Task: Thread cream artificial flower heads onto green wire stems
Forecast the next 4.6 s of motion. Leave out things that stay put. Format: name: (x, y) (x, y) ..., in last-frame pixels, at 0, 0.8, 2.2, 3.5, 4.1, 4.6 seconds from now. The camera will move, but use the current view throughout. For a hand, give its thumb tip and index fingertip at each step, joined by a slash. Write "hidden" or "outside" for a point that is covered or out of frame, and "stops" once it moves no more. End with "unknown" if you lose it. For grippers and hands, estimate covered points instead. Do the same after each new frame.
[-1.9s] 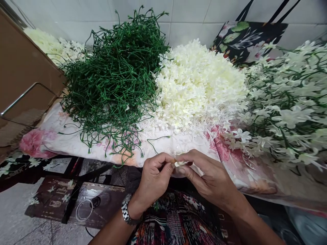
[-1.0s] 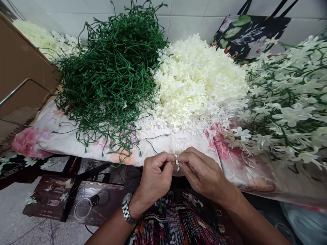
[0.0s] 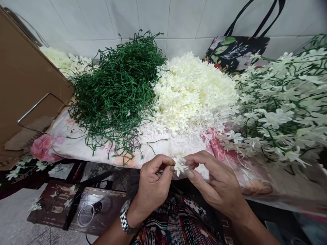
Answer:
green forked wire stem: (173, 167) (162, 169) (175, 161) (155, 153) (161, 163) (166, 168)
cream flower head: (179, 165) (162, 157) (161, 162) (145, 153) (150, 168) (157, 173)
cream flower head: hidden hidden (180, 159) (164, 155) (169, 165) (169, 164)
left hand: (172, 167)/(173, 169) (164, 157)/(158, 155) (178, 160)/(178, 164) (163, 153)/(159, 155) (168, 164)/(168, 164) (166, 167)/(173, 170)
right hand: (188, 171)/(184, 164) (182, 175)/(175, 176) (184, 157)/(182, 161) (185, 148)/(181, 152) (176, 165)/(171, 169) (177, 168)/(170, 172)

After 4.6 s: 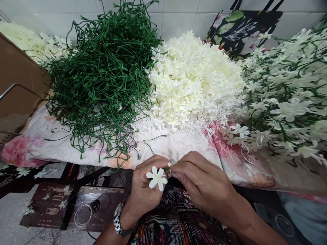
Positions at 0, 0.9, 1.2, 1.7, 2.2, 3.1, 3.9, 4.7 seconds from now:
green forked wire stem: (167, 172) (172, 177) (167, 172) (173, 172) (175, 179) (175, 172) (171, 170) (178, 173)
cream flower head: (157, 178) (163, 179) (157, 174) (157, 178) (166, 187) (169, 177) (162, 175) (173, 177)
cream flower head: (170, 167) (173, 169) (174, 171) (182, 173) (180, 176) (176, 168) (178, 170) (180, 168)
left hand: (167, 170)/(175, 174) (167, 174)/(178, 178) (170, 171)/(174, 177) (172, 171)/(181, 177) (169, 179)/(178, 187) (168, 172)/(171, 183) (170, 171)/(175, 179) (168, 176)/(175, 186)
right hand: (180, 171)/(172, 176) (180, 173)/(175, 179) (177, 182)/(174, 160) (188, 172)/(186, 175) (187, 175)/(184, 180) (181, 166)/(179, 171) (183, 180)/(179, 164) (185, 169)/(181, 173)

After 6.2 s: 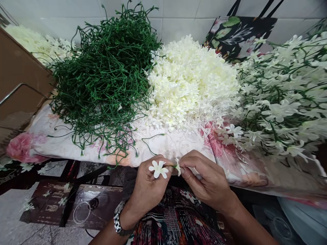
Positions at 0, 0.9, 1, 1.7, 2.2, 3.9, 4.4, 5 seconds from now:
green forked wire stem: (171, 166) (167, 164) (163, 163) (169, 166) (168, 165) hidden hidden hidden
cream flower head: (158, 169) (158, 167) (152, 163) (161, 162) (165, 164) hidden hidden hidden
cream flower head: (178, 167) (172, 164) (170, 164) (176, 163) (176, 164) hidden hidden hidden
left hand: (171, 166)/(176, 175) (170, 167)/(171, 172) (169, 166)/(168, 168) (174, 168)/(169, 182) (180, 165)/(167, 176) unknown
right hand: (183, 168)/(179, 171) (182, 168)/(176, 166) (185, 168)/(180, 162) (183, 161)/(178, 165) (182, 163)/(177, 169) outside outside (209, 127)/(204, 130)

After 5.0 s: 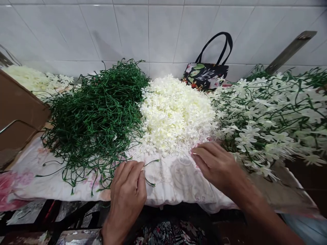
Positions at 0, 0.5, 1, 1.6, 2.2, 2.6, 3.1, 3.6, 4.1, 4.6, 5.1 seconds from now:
green forked wire stem: (147, 167) (152, 168) (160, 170) (163, 174) (155, 168) (150, 165) (175, 177) (172, 177) (164, 176) (165, 178) (157, 179)
cream flower head: hidden hidden hidden hidden hidden (152, 157) (179, 175) (178, 177) (172, 172) (177, 179) (172, 181)
thin white plastic stamen: hidden hidden (181, 160) (178, 163) (178, 160) (180, 160) (182, 167) (180, 169) (178, 167) (179, 173) (175, 179)
left hand: (141, 171)/(148, 168) (144, 168)/(149, 177) (155, 172)/(161, 176) (162, 169)/(166, 172) (148, 151)/(153, 149) (150, 159)/(155, 158) (172, 175)/(184, 177) (176, 174)/(183, 177) (174, 173)/(175, 174) (180, 176)/(177, 177) (173, 179)/(169, 177)
right hand: (198, 153)/(194, 155) (184, 153)/(182, 157) (185, 159)/(182, 163) (184, 162)/(181, 167) (184, 160)/(179, 164) (187, 159)/(181, 162) (187, 166)/(181, 165) (186, 168)/(180, 168) (188, 161)/(182, 159) (186, 171)/(180, 173) (181, 180)/(178, 187)

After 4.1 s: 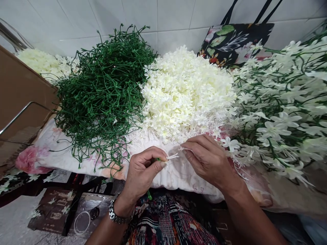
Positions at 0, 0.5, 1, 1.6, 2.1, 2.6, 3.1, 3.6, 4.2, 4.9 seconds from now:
green forked wire stem: (157, 163) (157, 166) (148, 166) (146, 169) (144, 167) (148, 169) (148, 173) (156, 172) (158, 170) (162, 172)
cream flower head: (166, 161) (169, 168) (163, 169) (163, 170) (159, 170) (162, 168) (163, 171) (166, 168) (171, 170) (167, 169)
thin white plastic stamen: (173, 156) (173, 162) (167, 168) hidden hidden hidden hidden hidden hidden hidden
left hand: (168, 162)/(168, 163) (172, 166)/(170, 166) (164, 168)/(162, 166) (165, 170)/(162, 166) (162, 169)/(159, 165) (165, 170)/(162, 168) (165, 171)/(162, 172) (165, 169)/(167, 172) (156, 170)/(163, 173) (162, 172)/(168, 178)
right hand: (188, 150)/(181, 148) (181, 161)/(175, 162) (173, 171)/(169, 176) (170, 170)/(168, 175) (168, 171)/(166, 175) (168, 170)/(165, 176) (168, 172)/(162, 170) (171, 169)/(167, 173) (176, 169)/(175, 175) (174, 170)/(171, 175)

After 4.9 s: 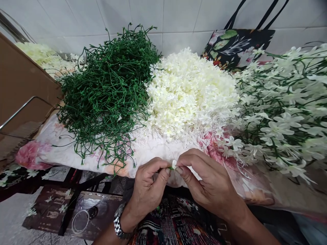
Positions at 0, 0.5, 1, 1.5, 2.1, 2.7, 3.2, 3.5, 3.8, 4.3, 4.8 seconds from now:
green forked wire stem: (169, 168) (167, 166) (164, 165) (166, 166) (169, 165) (160, 165) (156, 166) (160, 169) (163, 167) (156, 160) (147, 177)
cream flower head: (174, 165) (171, 162) (168, 160) (171, 164) (172, 165) (167, 161) (161, 168) (166, 165) (166, 167) hidden hidden
left hand: (169, 168)/(174, 174) (167, 164)/(173, 175) (165, 164)/(166, 177) (166, 166)/(170, 173) (165, 166)/(170, 175) (164, 164)/(165, 167) (158, 163)/(158, 163) (160, 167)/(167, 170) (159, 166)/(168, 167) (155, 159)/(158, 159) (145, 153)/(142, 155)
right hand: (181, 166)/(178, 171) (177, 163)/(173, 167) (173, 163)/(171, 168) (179, 170)/(174, 163) (177, 164)/(172, 169) (180, 165)/(175, 160) (177, 178)/(173, 173) (173, 169)/(168, 164) (172, 165)/(168, 169) (175, 167)/(169, 159) (154, 195)/(148, 196)

